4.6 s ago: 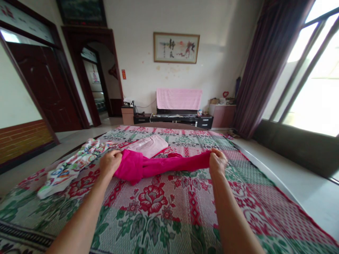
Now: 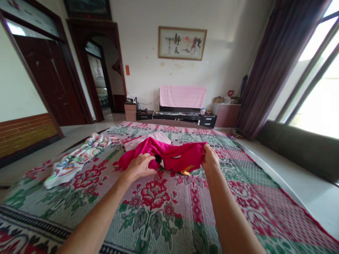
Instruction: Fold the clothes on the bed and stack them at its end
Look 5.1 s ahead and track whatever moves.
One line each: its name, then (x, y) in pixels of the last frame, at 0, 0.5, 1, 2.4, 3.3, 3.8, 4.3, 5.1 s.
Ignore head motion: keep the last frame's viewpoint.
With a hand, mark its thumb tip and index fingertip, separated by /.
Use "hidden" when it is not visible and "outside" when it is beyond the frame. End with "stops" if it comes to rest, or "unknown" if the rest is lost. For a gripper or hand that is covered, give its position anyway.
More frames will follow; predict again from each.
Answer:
magenta T-shirt with yellow print: (164, 155) (161, 157) (152, 149) (150, 158) (148, 165) (123, 173) (105, 155) (70, 160)
left hand: (154, 170)/(155, 161) (136, 147)/(137, 146) (110, 135)/(102, 128) (145, 141)/(144, 144) (150, 164)/(152, 164) (120, 165)/(119, 166) (103, 144)/(101, 145) (60, 173)/(57, 165)
right hand: (201, 143)/(203, 146) (189, 172)/(187, 170) (201, 136)/(200, 138) (173, 161)/(170, 147) (164, 154)/(160, 148) (135, 167)/(137, 153) (115, 151)/(114, 143) (125, 173)/(116, 172)

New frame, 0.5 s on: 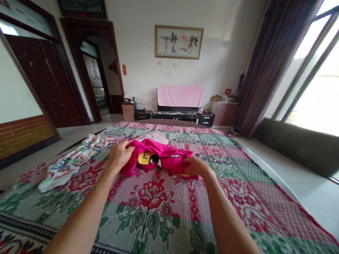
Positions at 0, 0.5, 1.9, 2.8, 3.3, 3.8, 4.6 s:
magenta T-shirt with yellow print: (158, 157) (149, 149) (146, 158) (144, 166) (120, 174) (101, 156) (65, 163)
left hand: (133, 147)/(134, 146) (105, 136)/(98, 129) (142, 141)/(141, 145) (147, 164)/(149, 164) (117, 166)/(116, 167) (99, 145)/(98, 146) (56, 176)/(53, 167)
right hand: (187, 171)/(185, 169) (197, 135)/(197, 137) (170, 160)/(168, 146) (161, 154)/(157, 148) (132, 167)/(135, 153) (112, 152)/(111, 143) (122, 173)/(113, 173)

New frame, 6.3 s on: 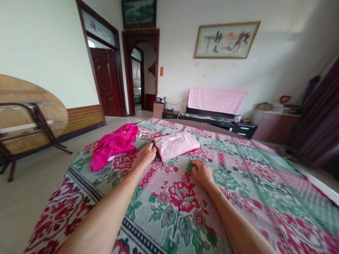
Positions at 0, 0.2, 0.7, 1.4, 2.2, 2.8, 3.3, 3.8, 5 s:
pale pink garment: (176, 145) (179, 144) (183, 144) (186, 149) (186, 154) (187, 157) (196, 156) (187, 160) (192, 158)
left hand: (153, 147)/(155, 145) (160, 141)/(159, 141) (169, 146)/(167, 143) (189, 169)/(189, 170) (190, 162)/(193, 164) (175, 156)/(170, 143) (173, 144)/(172, 148) unknown
right hand: (195, 167)/(190, 164) (195, 167)/(190, 164) (195, 167)/(190, 165) (206, 155)/(201, 154) (203, 157)/(200, 154) (193, 164)/(193, 157) (210, 155)/(207, 153) (227, 161)/(224, 158) (222, 162)/(219, 158)

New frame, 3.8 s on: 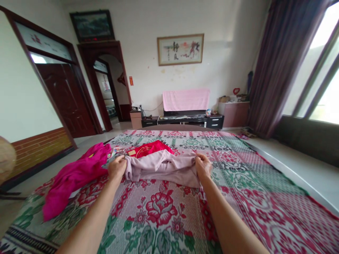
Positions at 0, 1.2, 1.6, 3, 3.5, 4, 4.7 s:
pale pink garment: (162, 168) (164, 167) (157, 165) (155, 165) (158, 171) (162, 172) (160, 169)
right hand: (198, 157)/(196, 154) (194, 159)/(192, 156) (207, 154)/(206, 151) (195, 148)/(192, 147) (188, 166)/(185, 160) (185, 166)/(186, 168) (194, 155)/(193, 158)

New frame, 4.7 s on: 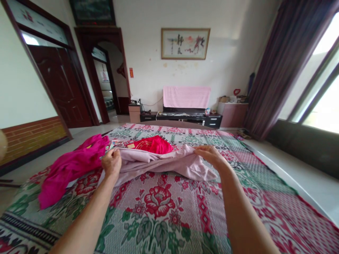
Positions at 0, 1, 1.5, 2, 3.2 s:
pale pink garment: (159, 164) (173, 177) (168, 174) (158, 188) (126, 165)
left hand: (118, 150)/(119, 149) (173, 162)/(174, 160) (130, 141)/(131, 142) unknown
right hand: (194, 152)/(192, 155) (196, 157)/(197, 161) (196, 154)/(195, 156) (195, 184)/(191, 179) (161, 145)/(157, 130)

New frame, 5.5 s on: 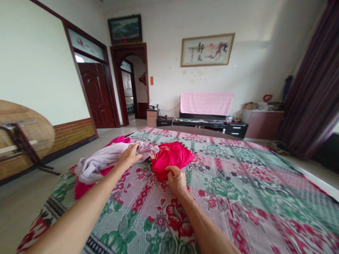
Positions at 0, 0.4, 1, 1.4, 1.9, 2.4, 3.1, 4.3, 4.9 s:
red garment with gold print: (171, 157) (171, 158) (171, 159) (171, 158) (179, 163) (178, 164) (177, 162) (183, 163) (184, 162)
left hand: (140, 155)/(140, 145) (139, 146)/(139, 146) (157, 152)/(156, 154) (175, 176)/(174, 177) (156, 159)/(158, 158) (159, 164)/(161, 164) (157, 163)/(159, 165) (146, 158)/(147, 159) (155, 156)/(155, 157)
right hand: (171, 173)/(164, 170) (171, 173)/(164, 170) (176, 169)/(172, 164) (187, 160)/(186, 158) (205, 162)/(203, 158) (187, 163)/(187, 161) (196, 162)/(193, 160) (215, 165)/(213, 162) (181, 166)/(180, 157)

